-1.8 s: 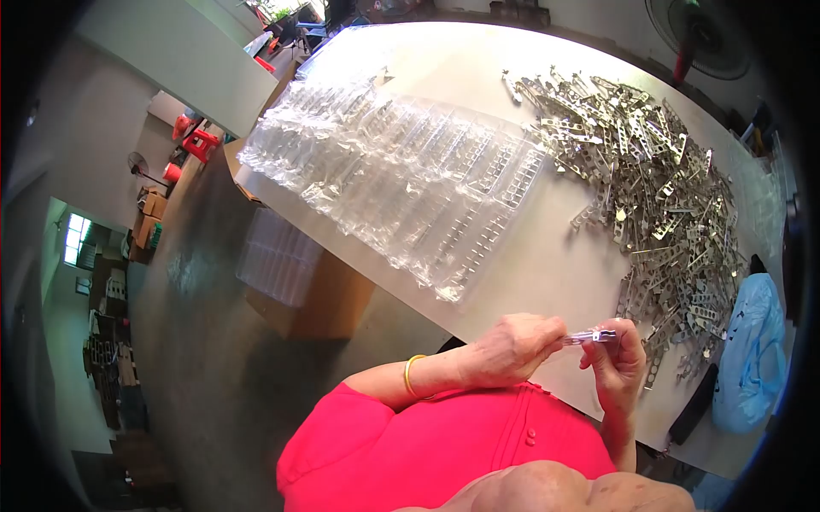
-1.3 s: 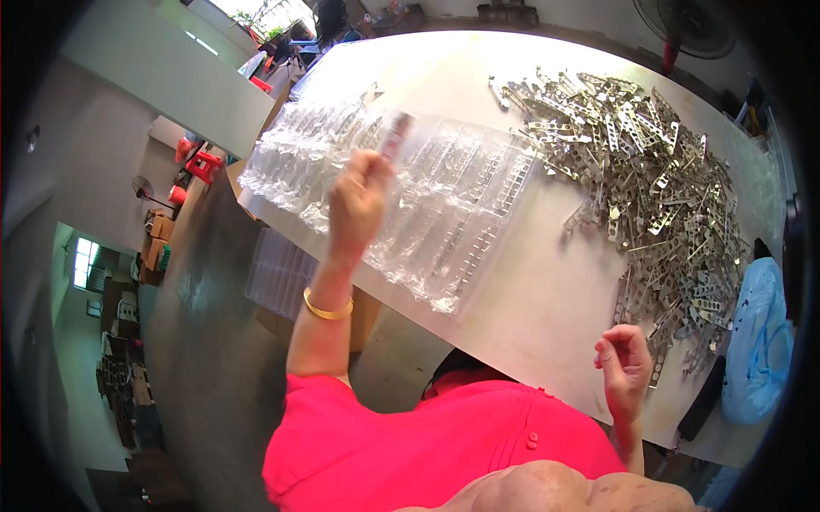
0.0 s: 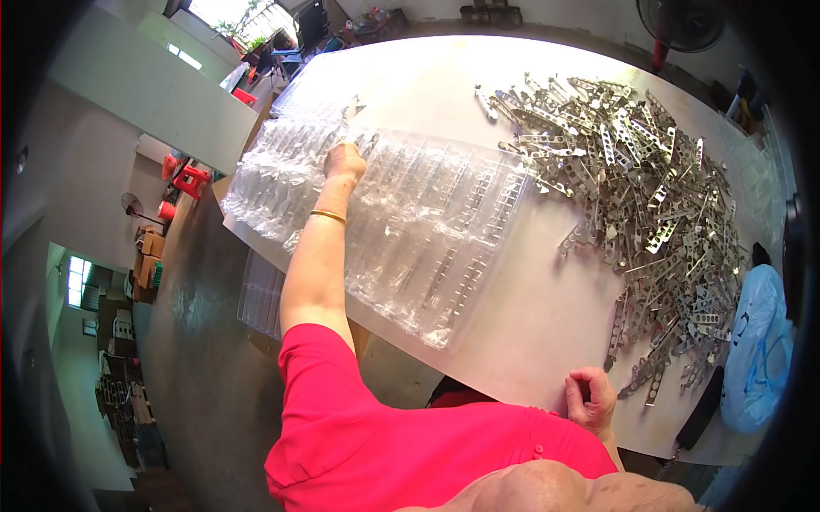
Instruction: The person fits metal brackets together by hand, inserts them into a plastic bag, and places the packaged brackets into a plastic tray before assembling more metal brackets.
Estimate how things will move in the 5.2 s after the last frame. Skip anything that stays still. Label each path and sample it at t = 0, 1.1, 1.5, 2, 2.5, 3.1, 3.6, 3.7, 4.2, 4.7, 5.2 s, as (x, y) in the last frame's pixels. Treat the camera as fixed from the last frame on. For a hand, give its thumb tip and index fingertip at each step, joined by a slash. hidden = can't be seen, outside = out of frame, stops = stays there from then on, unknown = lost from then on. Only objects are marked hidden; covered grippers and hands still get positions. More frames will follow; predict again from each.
perforated metal bracket: hidden hidden hidden hidden hidden hidden hidden hidden (627, 341) (642, 329) (634, 339)
perforated metal bracket: (616, 333) (616, 333) (616, 333) (616, 333) (616, 333) (616, 333) (604, 331) (594, 341) (602, 324) stops
left hand: (359, 161)/(359, 159) (531, 254)/(509, 283) (572, 459)/(511, 503) (600, 500)/(604, 484) (608, 348)/(581, 354) (592, 325)/(564, 329) (591, 323)/(563, 326) (590, 321)/(563, 325) (593, 319)/(571, 323) (595, 318)/(579, 321) (602, 337)/(609, 336)
right hand: (573, 380)/(579, 379) (574, 382)/(579, 379) (574, 384)/(580, 380) (570, 386)/(575, 380) (610, 371)/(619, 367) (605, 359)/(613, 352) (604, 346)/(613, 342) (605, 353)/(611, 351) (618, 361)/(631, 357) (676, 333)/(674, 336) (660, 337)/(663, 323)

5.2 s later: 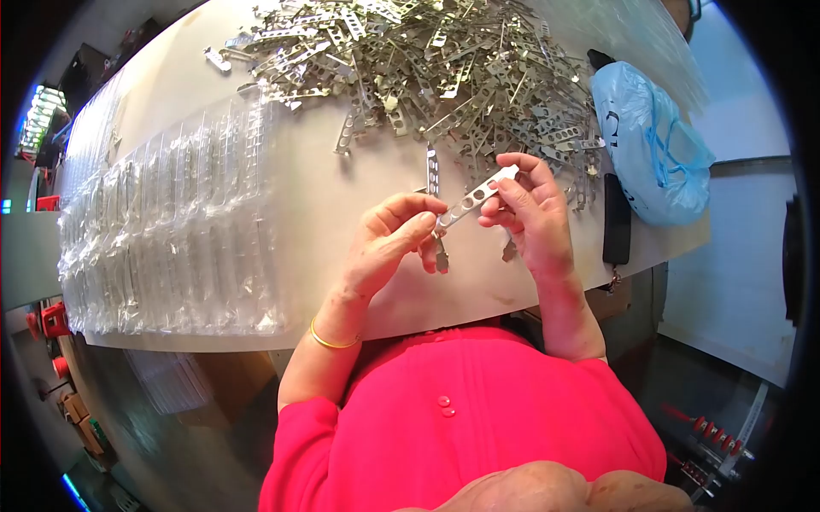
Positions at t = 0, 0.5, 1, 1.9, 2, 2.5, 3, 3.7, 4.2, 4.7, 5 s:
perforated metal bracket: (475, 197) (471, 198) (471, 204) (492, 214) (489, 226) (384, 212) (391, 213) (383, 212) (383, 207) (393, 211) (394, 210)
perforated metal bracket: (433, 173) (433, 173) (433, 173) (433, 173) (433, 173) (433, 173) (433, 173) (423, 187) (424, 198) (420, 216) (423, 216)
left hand: (432, 216)/(443, 211) (440, 224)/(448, 211) (436, 225)/(448, 217) (480, 254)/(471, 246) (480, 263)/(473, 254) (382, 205)/(383, 200) (391, 206)/(394, 205) (381, 203)/(385, 206) (396, 202)/(400, 195) (405, 204)/(414, 207) (407, 204)/(417, 210)
right hand: (509, 179)/(504, 162) (496, 185)/(489, 153) (494, 188)/(487, 157) (507, 203)/(500, 195) (507, 215)/(502, 206) (446, 216)/(457, 194) (450, 206)/(458, 190) (447, 195)/(445, 185) (437, 216)/(442, 220) (431, 225)/(431, 237) (435, 223)/(434, 238)

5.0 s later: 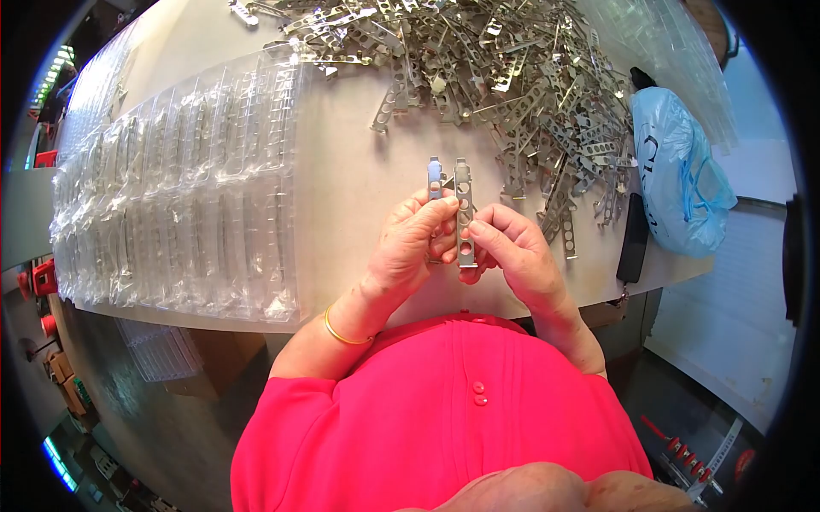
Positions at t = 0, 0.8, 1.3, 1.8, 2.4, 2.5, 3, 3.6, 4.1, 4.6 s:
perforated metal bracket: (436, 202) (437, 204) (439, 207) (455, 215) (462, 218) (462, 218) (462, 219) (460, 220) (460, 218) (466, 221)
perforated metal bracket: (465, 214) (466, 215) (470, 210) (483, 206) (480, 216) (480, 216) (480, 218) (482, 217) (469, 221) (493, 219)
left hand: (451, 198)/(460, 206) (450, 198)/(459, 208) (429, 188)/(450, 198) (444, 197)/(453, 200) (451, 197)/(462, 200) (451, 197)/(462, 201) (452, 199)/(462, 203) (451, 199)/(460, 205) (458, 206)/(473, 206) (465, 212)/(474, 201)
right hand: (479, 224)/(474, 239) (484, 220)/(473, 236) (478, 224)/(477, 232) (491, 222)/(490, 229) (489, 233)/(488, 240) (487, 234)/(488, 241) (484, 237)/(488, 242) (487, 234)/(491, 242) (482, 232)/(481, 229) (497, 233)/(496, 238)

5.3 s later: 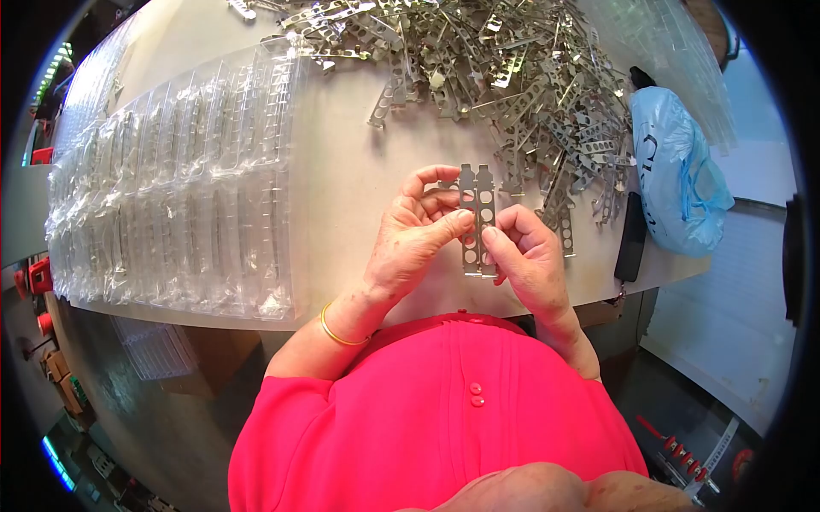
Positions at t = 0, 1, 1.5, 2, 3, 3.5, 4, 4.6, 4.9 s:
left hand: (471, 216)/(458, 172) (471, 216)/(460, 176) (467, 216)/(461, 176) (468, 215)/(463, 179) (469, 216)/(469, 199) (468, 215)/(468, 203) stops

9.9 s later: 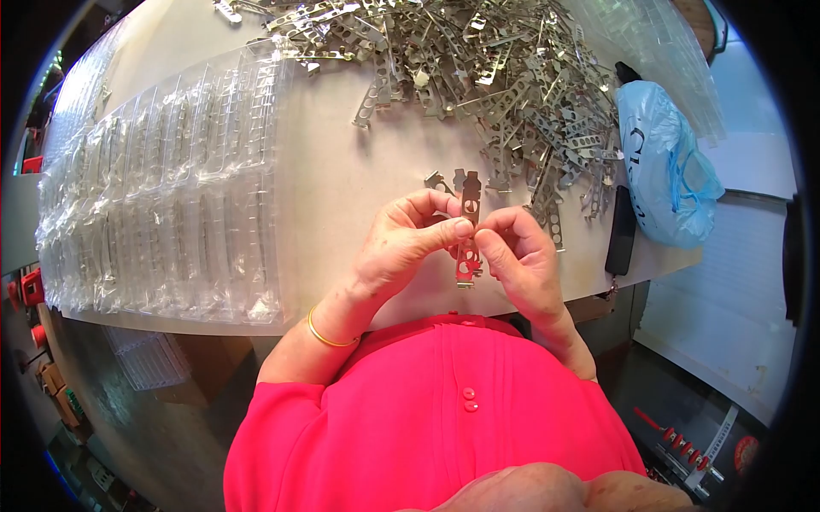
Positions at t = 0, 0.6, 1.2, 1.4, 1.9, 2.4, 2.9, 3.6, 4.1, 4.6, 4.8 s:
perforated metal bracket: (470, 225) (483, 233) stops

